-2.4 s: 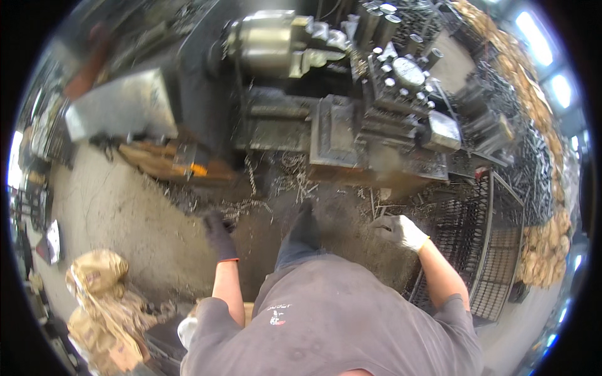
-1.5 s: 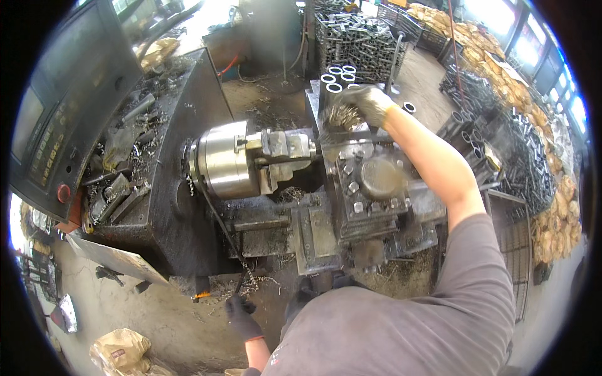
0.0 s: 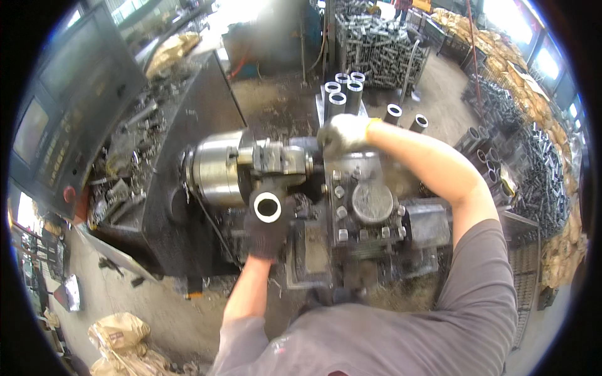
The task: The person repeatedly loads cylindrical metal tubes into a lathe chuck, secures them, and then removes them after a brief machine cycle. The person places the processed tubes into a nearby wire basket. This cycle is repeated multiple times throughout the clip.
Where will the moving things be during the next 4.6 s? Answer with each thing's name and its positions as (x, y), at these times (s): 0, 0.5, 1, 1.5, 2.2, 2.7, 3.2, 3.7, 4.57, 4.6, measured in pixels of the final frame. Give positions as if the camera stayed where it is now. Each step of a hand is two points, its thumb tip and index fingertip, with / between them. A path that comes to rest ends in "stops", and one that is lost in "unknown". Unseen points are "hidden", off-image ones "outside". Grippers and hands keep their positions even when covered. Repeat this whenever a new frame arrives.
steel tube: (267, 211) (316, 263) (318, 258) (318, 258) (263, 191) (335, 161) (302, 162) (307, 163) stops
steel tube: (309, 163) (309, 163) (334, 163) (354, 163) hidden hidden (355, 164) (375, 143) (420, 291) (410, 293)
left hand: (290, 204)/(278, 192) (327, 273)/(310, 242) (316, 167)/(309, 152) (314, 174)/(310, 152) (247, 198)/(249, 181) (300, 241)/(296, 234) (178, 303)/(189, 305) (166, 297)/(163, 301) (265, 305)/(258, 301) (275, 315)/(269, 312)
right hand: (325, 158)/(328, 150) (306, 170)/(310, 175) (316, 171)/(316, 176) (369, 174)/(361, 168) (307, 215)/(297, 187) (355, 167)/(359, 152) (304, 162)/(287, 147) (383, 158)/(386, 145) (413, 289)/(409, 280) (403, 293)/(400, 282)

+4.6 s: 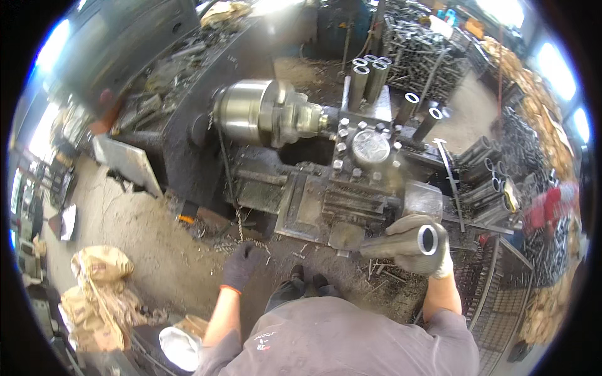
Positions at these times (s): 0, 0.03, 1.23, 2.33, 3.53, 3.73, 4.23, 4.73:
steel tube: (400, 243) (390, 246) outside outside outside outside outside hidden
steel tube: hidden hidden hidden hidden outside outside (167, 371) hidden
left hand: (249, 250)/(244, 245) (256, 266)/(251, 263) outside outside unknown
right hand: (393, 248)/(391, 235) (383, 253)/(382, 237) outside unknown

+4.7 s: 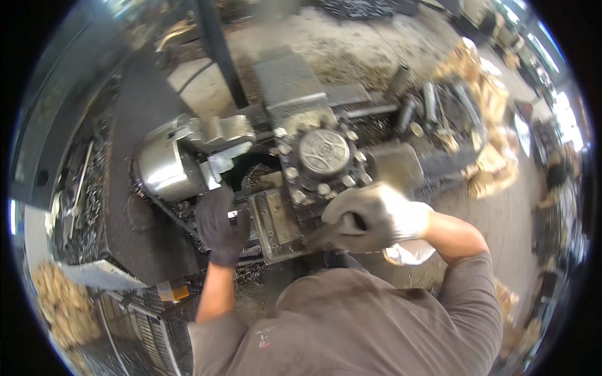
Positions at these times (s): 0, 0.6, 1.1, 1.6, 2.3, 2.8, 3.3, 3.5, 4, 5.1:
steel tube: (339, 228) (271, 128) (253, 128) (253, 128) hidden hidden hidden hidden hidden hidden
left hand: (241, 205)/(228, 192) (186, 300)/(185, 295) (176, 313)/(171, 311) (102, 120)/(73, 106) (280, 332)/(278, 331) (376, 362)/(382, 358) (390, 350)/(392, 342) (416, 355)/(416, 347) (452, 355)/(461, 351) outside
right hand: (334, 232)/(327, 209) (294, 131)/(286, 128) (351, 133)/(348, 133) (347, 15)/(349, 15) (279, 300)/(267, 297) (267, 288)/(264, 287) (235, 337)/(238, 335) (245, 355)/(247, 353) (269, 351)/(269, 350) (160, 332)/(167, 328)

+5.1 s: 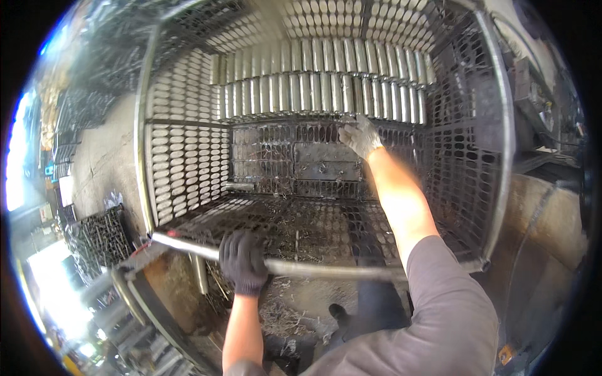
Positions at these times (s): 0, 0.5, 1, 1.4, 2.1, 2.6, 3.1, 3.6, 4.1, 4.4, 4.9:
steel tube: hidden (339, 94) (332, 195) (314, 320) outside outside outside stops
steel tube: hidden (350, 94) (343, 221) outside outside outside stops
left hand: (257, 244)/(253, 234) (258, 257)/(255, 246) (259, 248)/(258, 235) (307, 369)/(296, 347) outside outside outside outside outside outside outside
right hand: (358, 115)/(355, 119) (349, 101)/(345, 103) (382, 112)/(388, 112) outside outside outside outside outside outside outside outside

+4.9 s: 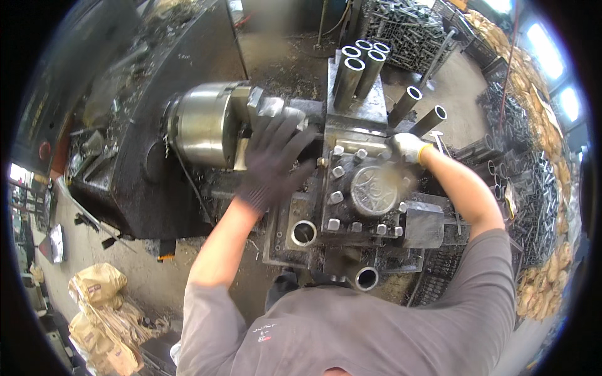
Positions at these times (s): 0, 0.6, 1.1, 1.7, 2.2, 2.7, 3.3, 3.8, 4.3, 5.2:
steel tube: (362, 149) hidden hidden (385, 129) (494, 217) (292, 349) outside outside outside outside
steel tube: (304, 234) (323, 144) (328, 134) (308, 137) (308, 137) (308, 137) hidden hidden hidden hidden
left hand: (312, 168)/(312, 134) (298, 181)/(284, 161) (161, 259)/(173, 261) (140, 257)/(131, 259) (78, 127)/(58, 113) (298, 333)/(284, 315) outside outside outside outside
right hand: (398, 159)/(396, 152) (360, 134)/(355, 118) (337, 146)/(340, 137) (393, 139)/(393, 129) (498, 222)/(496, 206) (295, 353)/(284, 348) outside outside outside outside

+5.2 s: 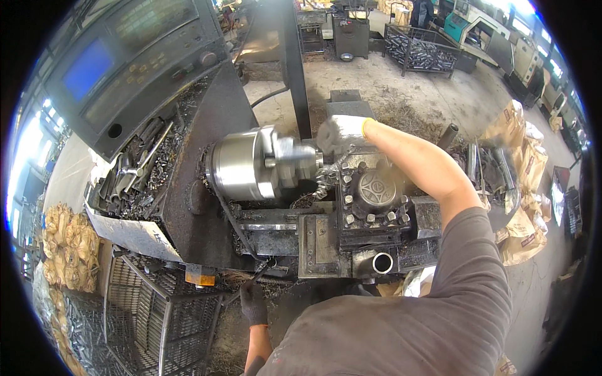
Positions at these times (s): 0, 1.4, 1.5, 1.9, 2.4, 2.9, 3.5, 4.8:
steel tube: (378, 264) (378, 264) (378, 264) (378, 264) (378, 264) (378, 264) (343, 159) (318, 158)
steel tube: (319, 161) hidden hidden (337, 162) (453, 278) hidden hidden hidden
left hand: (256, 288)/(253, 284) (320, 180)/(319, 154) (322, 176)/(321, 151) (325, 170)/(318, 151) (255, 170)/(248, 139) (257, 158)/(262, 123) (209, 286)/(212, 283) (191, 96)/(171, 75)
right hand: (331, 160)/(324, 159) (328, 175)/(322, 166) (330, 175)/(323, 166) (351, 171)/(350, 168) (443, 286)/(452, 278) (374, 282)/(371, 254) (370, 162)/(370, 157) (409, 235)/(397, 223)

